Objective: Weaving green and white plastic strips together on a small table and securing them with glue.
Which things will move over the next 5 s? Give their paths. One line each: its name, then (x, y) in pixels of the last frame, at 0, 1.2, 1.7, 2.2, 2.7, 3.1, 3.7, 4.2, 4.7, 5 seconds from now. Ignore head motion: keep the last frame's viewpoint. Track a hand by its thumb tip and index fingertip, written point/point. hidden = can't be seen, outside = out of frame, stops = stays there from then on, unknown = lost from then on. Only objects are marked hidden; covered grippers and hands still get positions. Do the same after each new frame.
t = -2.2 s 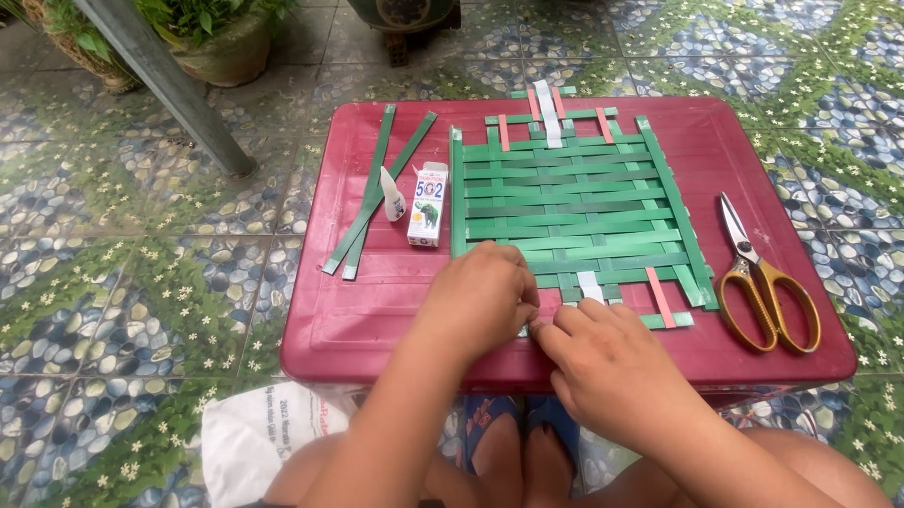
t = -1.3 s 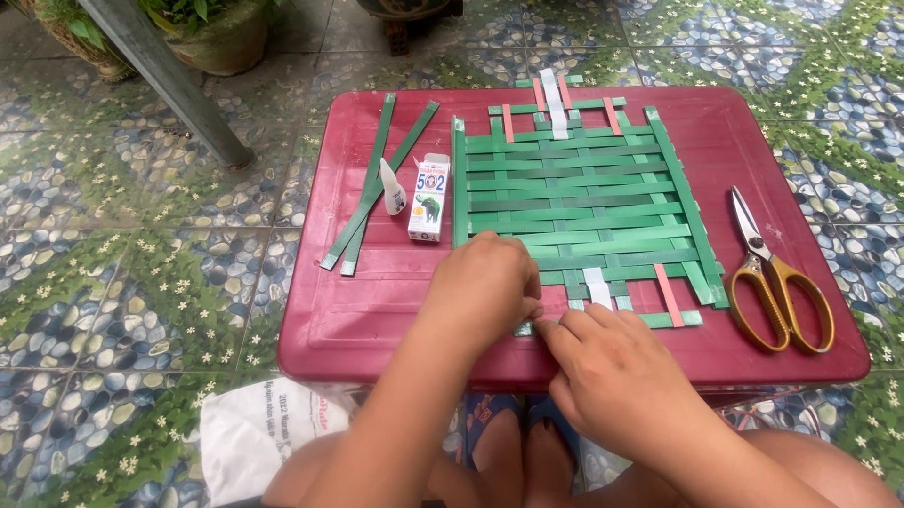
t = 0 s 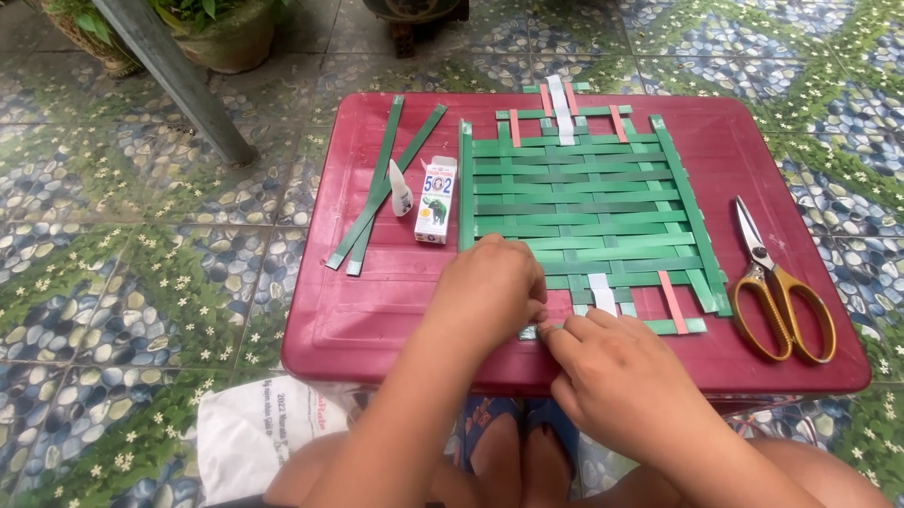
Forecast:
right hand: (565, 373)/(550, 334) (560, 376)/(551, 342) (556, 369)/(556, 353) (563, 371)/(556, 348) (568, 370)/(557, 344) (575, 365)/(560, 338) (550, 376)/(546, 335) (563, 365)/(557, 347) (584, 366)/(549, 343) (556, 370)/(549, 337)

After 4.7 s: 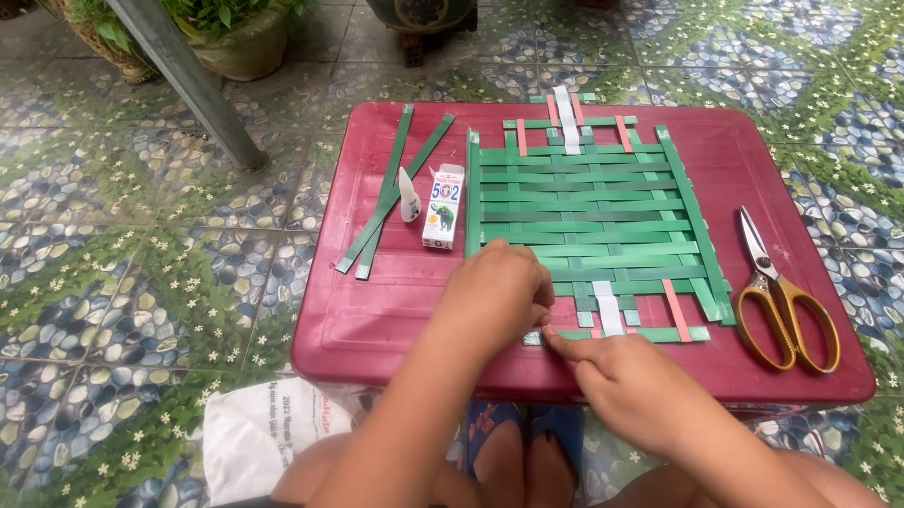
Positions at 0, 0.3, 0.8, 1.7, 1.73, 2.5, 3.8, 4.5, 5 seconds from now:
right hand: (583, 368)/(549, 345) (556, 372)/(549, 340) (552, 374)/(554, 341) (549, 368)/(553, 333) (548, 368)/(551, 328) (551, 375)/(551, 328) (562, 369)/(546, 342) (566, 370)/(554, 346) (574, 371)/(558, 348)

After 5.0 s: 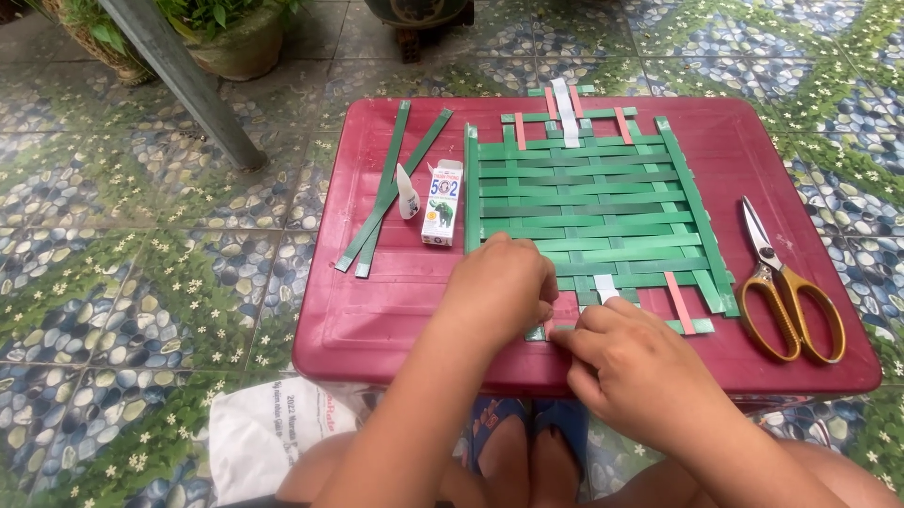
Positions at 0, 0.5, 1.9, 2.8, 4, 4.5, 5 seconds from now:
right hand: (577, 365)/(561, 342) (573, 365)/(551, 325) (562, 388)/(554, 331) (588, 379)/(552, 336) (556, 370)/(559, 345) (578, 353)/(554, 362) (572, 370)/(557, 354)

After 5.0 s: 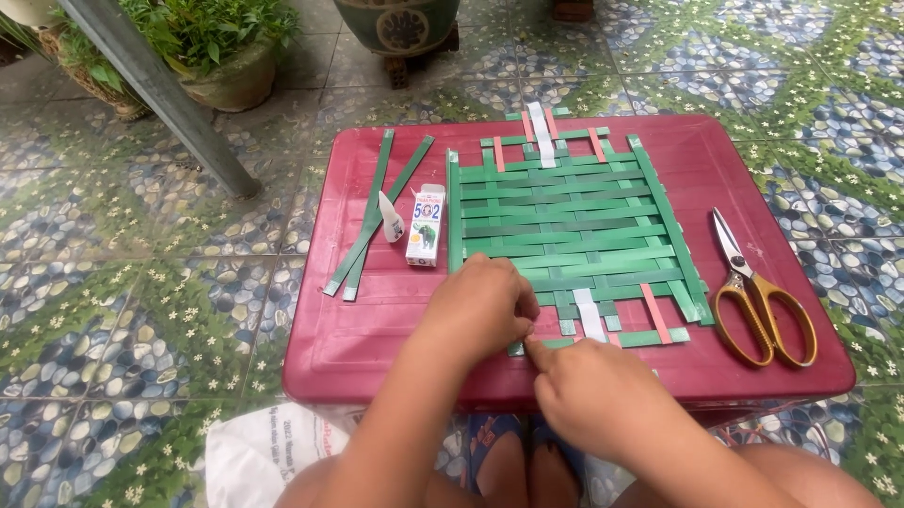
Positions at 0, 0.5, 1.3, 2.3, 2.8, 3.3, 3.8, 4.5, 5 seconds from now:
left hand: (514, 330)/(523, 321) (511, 321)/(522, 311) (500, 318)/(518, 304) (506, 328)/(518, 311) (514, 280)/(520, 263) (473, 265)/(467, 256) (474, 280)/(449, 256) (466, 293)/(454, 255) (466, 292)/(454, 255)
right hand: (553, 378)/(539, 363) (577, 345)/(563, 320) (559, 358)/(562, 338) (555, 358)/(542, 339) (629, 272)/(614, 248) (728, 235)/(719, 219) (682, 245)/(688, 225) (682, 257)/(683, 231) (687, 260)/(683, 231)

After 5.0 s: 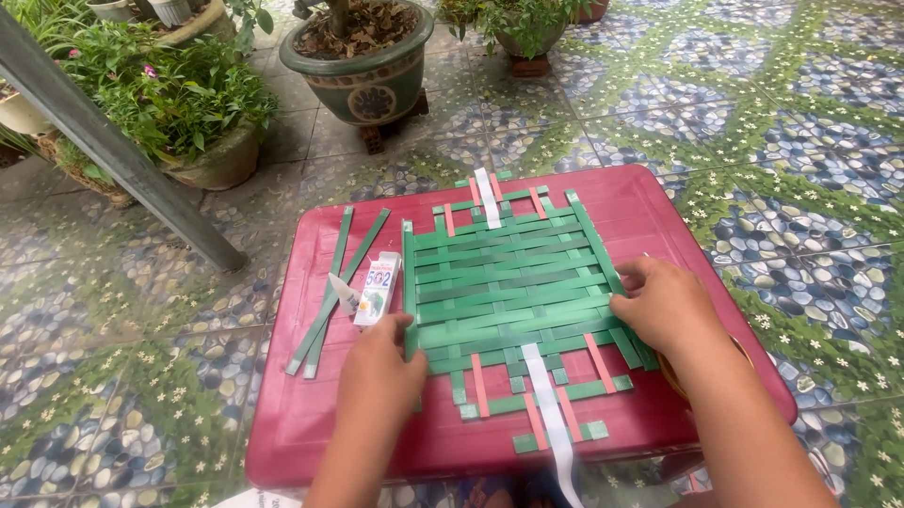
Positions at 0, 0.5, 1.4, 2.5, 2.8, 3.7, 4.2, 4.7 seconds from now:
left hand: (416, 360)/(405, 323) (418, 360)/(405, 323) (416, 363)/(407, 323) (538, 225)/(555, 198) (542, 222)/(557, 198) (544, 221)/(550, 206) stops
right hand: (627, 306)/(623, 277) (629, 329)/(627, 314) (629, 343)/(628, 331) (632, 337)/(622, 336) (646, 333)/(630, 334) (641, 339)/(625, 337) stops

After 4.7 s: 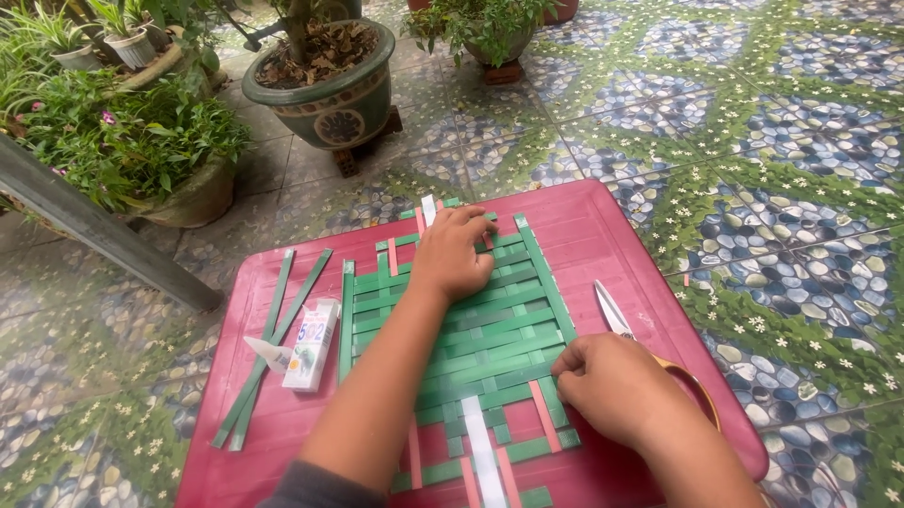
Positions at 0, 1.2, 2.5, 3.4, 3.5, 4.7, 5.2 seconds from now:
right hand: (577, 386)/(565, 383) (554, 413)/(561, 383) (565, 411)/(565, 383) (569, 415)/(563, 383) (569, 414)/(563, 382) (581, 424)/(564, 384) (584, 421)/(565, 389)

